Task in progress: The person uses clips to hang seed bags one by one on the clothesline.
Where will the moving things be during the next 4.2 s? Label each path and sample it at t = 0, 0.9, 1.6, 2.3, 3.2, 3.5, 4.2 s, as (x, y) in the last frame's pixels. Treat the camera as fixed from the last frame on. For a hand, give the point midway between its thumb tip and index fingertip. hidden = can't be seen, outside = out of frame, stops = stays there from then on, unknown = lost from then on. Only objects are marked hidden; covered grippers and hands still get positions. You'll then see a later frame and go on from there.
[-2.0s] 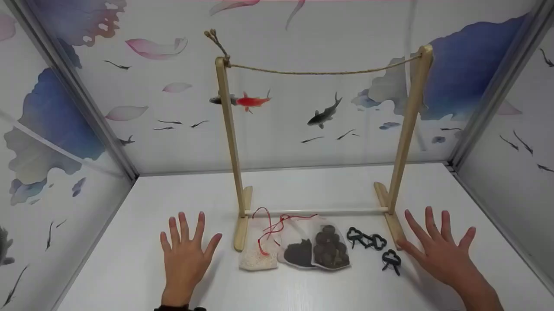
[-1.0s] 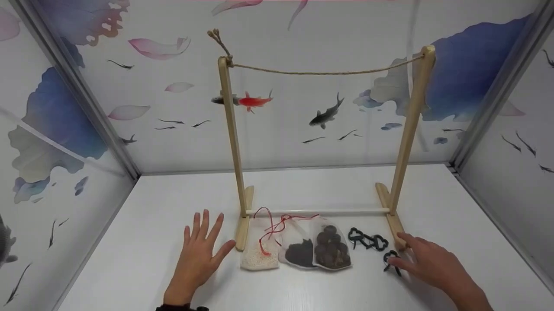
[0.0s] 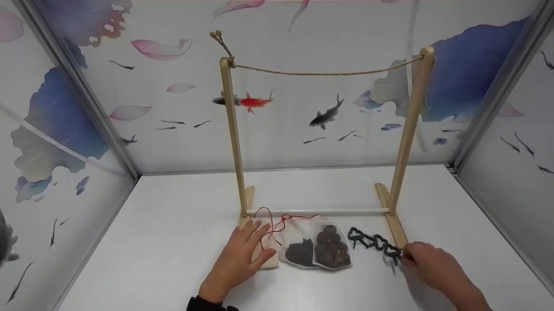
dark green plastic clip: (393, 253) (340, 250) (335, 250) (330, 243) (335, 242) stops
left hand: (276, 238) (335, 241) (338, 252) (334, 244) (337, 244) stops
right hand: (404, 263) (352, 247) (348, 246) (343, 240) stops

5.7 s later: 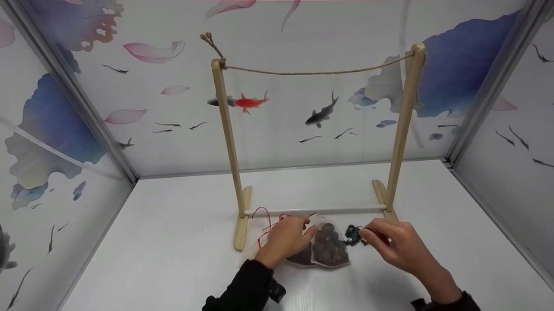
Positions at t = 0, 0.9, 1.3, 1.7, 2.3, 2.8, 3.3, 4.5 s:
mesh bag of large brown seeds: (329, 244) (330, 245) (329, 243) (324, 240) (323, 216) (326, 174) (340, 134) (350, 120)
dark green plastic clip: (353, 236) (354, 234) (355, 234) (357, 230) (371, 206) (385, 158) (391, 84) (379, 69)
left hand: (317, 225) (326, 231) (325, 226) (329, 221) (334, 200) (339, 154) (349, 112) (351, 95)
right hand: (366, 237) (368, 235) (368, 234) (370, 230) (383, 209) (399, 161) (408, 86) (389, 66)

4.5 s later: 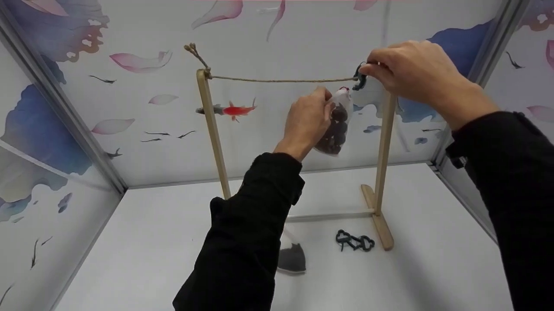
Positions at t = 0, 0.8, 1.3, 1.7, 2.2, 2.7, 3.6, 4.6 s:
dark green plastic clip: (360, 77) (351, 87) (347, 87) stops
left hand: (335, 103) (343, 100) (342, 103) (339, 108) (338, 109) (335, 123) (332, 209) (328, 242)
right hand: (369, 74) (360, 85) (350, 87) (346, 90) (346, 93) (359, 104) (350, 221) (361, 249)

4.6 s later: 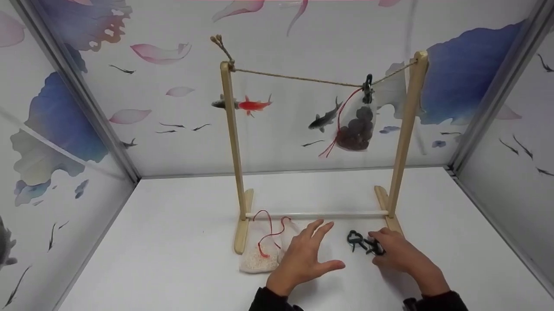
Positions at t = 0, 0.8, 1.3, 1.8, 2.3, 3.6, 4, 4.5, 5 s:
dark green plastic clip: (375, 246) (375, 245) (352, 250) (346, 252) (343, 252) (340, 249) (338, 248) (337, 246) (333, 245)
left hand: (342, 241) (332, 257) (333, 252) (337, 249) (340, 252) (336, 251) (334, 249) (331, 246) (325, 241)
right hand: (374, 250) (375, 250) (352, 252) (345, 254) (343, 255) (346, 250) stops

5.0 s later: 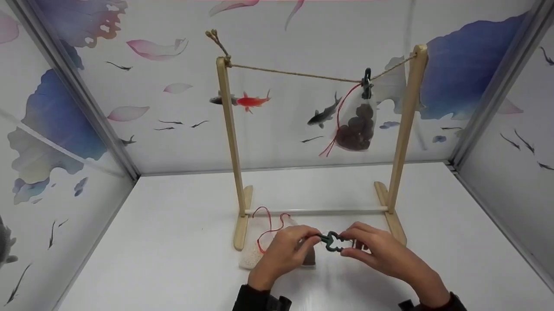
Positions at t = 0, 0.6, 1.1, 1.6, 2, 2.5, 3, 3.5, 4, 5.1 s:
mesh bag of fine black seeds: (307, 256) (307, 256) (307, 256) (297, 249) (297, 252) (300, 254) (303, 255) (305, 250) (304, 244) (324, 204)
dark green plastic clip: (332, 241) (288, 219) (280, 218) (282, 220) (283, 220) (285, 221) (286, 221) (285, 219) (282, 217) (268, 205)
left hand: (324, 238) (284, 219) (276, 220) (277, 221) (278, 222) (279, 221) (280, 222) (279, 221) (277, 219) (262, 208)
right hand: (343, 247) (330, 241) (308, 233) (304, 236) (308, 237) (310, 238) (314, 238) (315, 230) (315, 226) (330, 191)

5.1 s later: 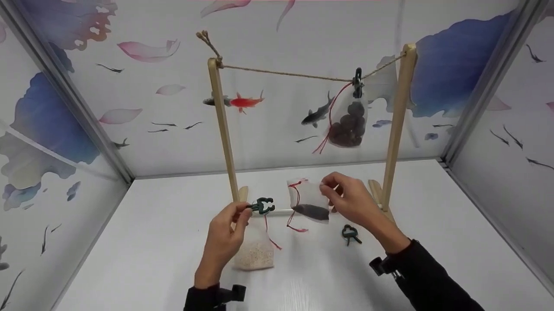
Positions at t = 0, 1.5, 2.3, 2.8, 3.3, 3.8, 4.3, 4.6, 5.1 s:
mesh bag of fine black seeds: (309, 202) (313, 116) (311, 115) (310, 119) (312, 121) (313, 124) (310, 127) stops
dark green plastic clip: (262, 206) (284, 92) (291, 76) (300, 82) (309, 83) stops
left hand: (257, 209) (276, 98) (285, 80) (294, 84) (305, 85) (309, 81) (309, 80) (306, 86) (300, 101)
right hand: (324, 190) (334, 108) (331, 106) (328, 110) (329, 111) (330, 115) (327, 120) stops

